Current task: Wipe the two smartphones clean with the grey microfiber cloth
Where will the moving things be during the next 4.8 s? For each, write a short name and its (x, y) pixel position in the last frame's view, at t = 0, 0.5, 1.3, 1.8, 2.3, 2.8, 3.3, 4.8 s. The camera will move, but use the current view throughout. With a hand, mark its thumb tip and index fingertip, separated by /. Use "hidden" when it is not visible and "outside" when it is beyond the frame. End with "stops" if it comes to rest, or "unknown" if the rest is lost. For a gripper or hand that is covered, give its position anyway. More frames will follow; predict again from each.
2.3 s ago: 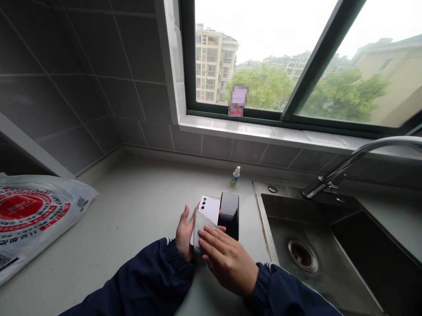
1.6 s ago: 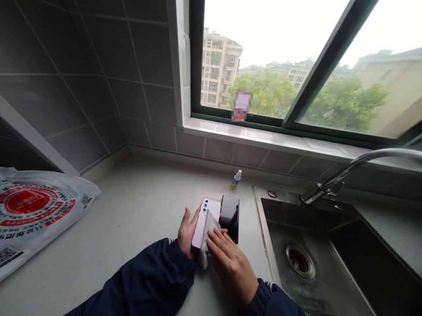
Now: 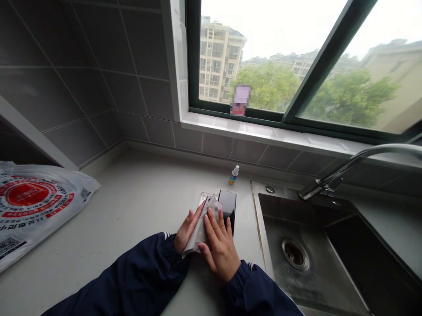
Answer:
lilac smartphone: (201, 218) (203, 219) (206, 241) (205, 240) (205, 241) stops
grey microfiber cloth: (203, 226) (201, 229) (212, 221) (210, 218) (214, 221) (217, 222) (220, 222) (225, 222)
left hand: (194, 209)/(208, 202) (197, 214)/(205, 202) (203, 219)/(224, 227) (203, 218)/(224, 234) (207, 225)/(219, 214) (202, 215)/(223, 237) (200, 216)/(220, 225) (208, 223)/(224, 242)
right hand: (202, 243)/(205, 217) (206, 243)/(204, 220) (217, 238)/(219, 214) (217, 237)/(219, 214) (218, 239)/(221, 214) (229, 231)/(225, 214) (230, 225)/(227, 217) (232, 223)/(226, 221)

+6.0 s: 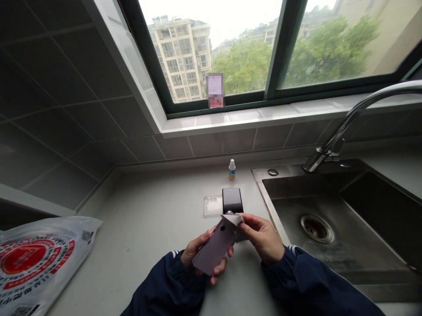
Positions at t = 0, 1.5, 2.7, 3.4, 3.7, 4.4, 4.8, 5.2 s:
lilac smartphone: (216, 247) (218, 242) (214, 245) (212, 233) (209, 229) (203, 217) (209, 213) (210, 211)
grey microfiber cloth: (233, 221) (224, 217) (218, 228) (208, 242) (209, 247) (211, 255) (212, 254) (241, 223)
left hand: (211, 229)/(231, 232) (207, 226)/(214, 211) (205, 229)/(218, 210) (198, 219)/(207, 206) (190, 217)/(203, 204) (192, 209)/(192, 200) (204, 206)/(196, 196) (202, 209)/(193, 198)
right hand: (239, 224)/(234, 216) (229, 237)/(227, 215) (222, 254)/(214, 229) (215, 274)/(205, 245) (217, 268)/(206, 253) (226, 258)/(216, 255) (226, 258)/(216, 253) (248, 217)/(243, 215)

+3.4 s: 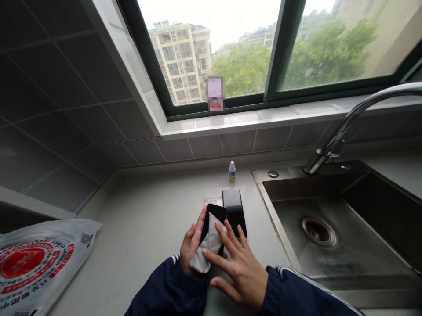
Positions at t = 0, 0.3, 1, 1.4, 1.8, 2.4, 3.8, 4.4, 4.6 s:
lilac smartphone: (212, 236) (208, 233) (203, 220) (209, 216) (209, 214) (211, 215) (203, 209) stops
black smartphone: (234, 212) (234, 212) (234, 212) (234, 212) (234, 212) (233, 218) (219, 232) (213, 237) (212, 236)
grey microfiber cloth: (208, 246) (209, 251) (210, 259) (212, 258) (241, 226) (237, 228) (243, 248) (239, 248) (240, 250)
left hand: (197, 222)/(207, 208) (190, 220)/(203, 206) (192, 212)/(192, 202) (204, 209)/(196, 199) (202, 211)/(193, 200) (211, 220)/(199, 199) (205, 226)/(204, 207) (209, 225)/(221, 212) (209, 227)/(219, 210)
right hand: (214, 279)/(205, 249) (216, 272)/(206, 257) (226, 263)/(215, 259) (226, 262)/(216, 257) (248, 220)/(244, 217) (239, 222)/(245, 204) (233, 233)/(228, 215) (230, 239)/(224, 221) (230, 239)/(225, 219)

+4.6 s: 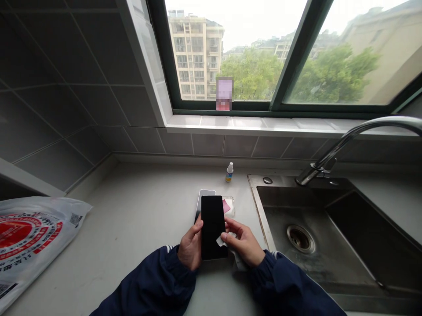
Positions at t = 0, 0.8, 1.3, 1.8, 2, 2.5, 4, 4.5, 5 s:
black smartphone: (214, 227) (208, 234) (211, 235) (210, 236) (210, 237) (210, 239) (212, 250) (212, 246) (212, 245)
grey microfiber cloth: (229, 246) (244, 243) (238, 225) (244, 222) (248, 225) (234, 248) (217, 223) stops
left hand: (203, 221)/(214, 207) (200, 218)/(219, 215) (202, 222)/(223, 216) (200, 218)/(221, 215) (200, 219)/(222, 217) (201, 219)/(221, 217) (205, 221)/(224, 216) (204, 218)/(224, 211) (204, 218)/(224, 211)
right hand: (222, 235)/(219, 216) (236, 216)/(236, 220) (242, 214)/(241, 214) (249, 215)/(250, 212) (251, 220)/(253, 216) (233, 226)/(234, 229) (218, 250)/(213, 224) (220, 246)/(216, 221) (221, 245)/(216, 221)

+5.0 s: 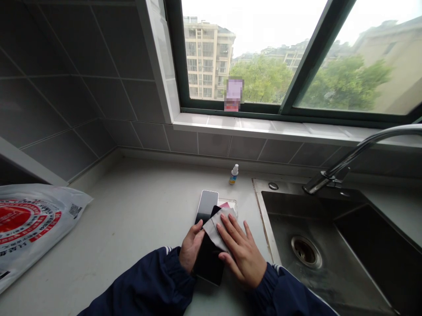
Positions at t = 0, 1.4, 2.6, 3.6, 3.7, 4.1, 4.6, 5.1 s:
grey microfiber cloth: (217, 226) (220, 227) (223, 223) (215, 234) (221, 225) (220, 225) (213, 235) (209, 240)
left hand: (206, 219)/(228, 213) (208, 225)/(227, 222) (207, 225)/(227, 223) (208, 224)/(231, 226) (207, 224)/(228, 220) (207, 223)/(228, 222) (206, 224)/(226, 227) (209, 225)/(228, 228)
right hand: (222, 250)/(218, 224) (218, 255)/(219, 226) (221, 254)/(219, 226) (214, 266)/(211, 235) (222, 250)/(219, 225) (221, 254)/(218, 227) (212, 273)/(212, 234) (211, 280)/(205, 243)

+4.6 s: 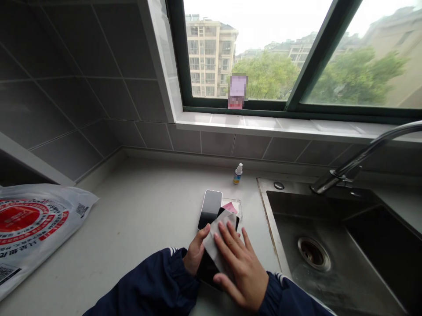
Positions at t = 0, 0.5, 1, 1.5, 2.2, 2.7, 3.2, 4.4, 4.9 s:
grey microfiber cloth: (218, 236) (214, 240) (225, 224) (216, 237) (216, 237) (221, 230) stops
left hand: (211, 224)/(231, 228) (213, 225)/(232, 229) (212, 225)/(232, 223) (212, 225)/(230, 230) (212, 224)/(235, 228) (211, 222)/(232, 216) (210, 221)/(233, 218) (209, 221)/(230, 218) (210, 224)/(232, 221)
right hand: (216, 274)/(216, 235) (215, 282)/(210, 244) (225, 255)/(221, 229) (216, 274)/(213, 239) (215, 278)/(212, 241) (226, 255)/(221, 229) (227, 257)/(222, 228) (223, 260)/(220, 226) (227, 268)/(219, 230)

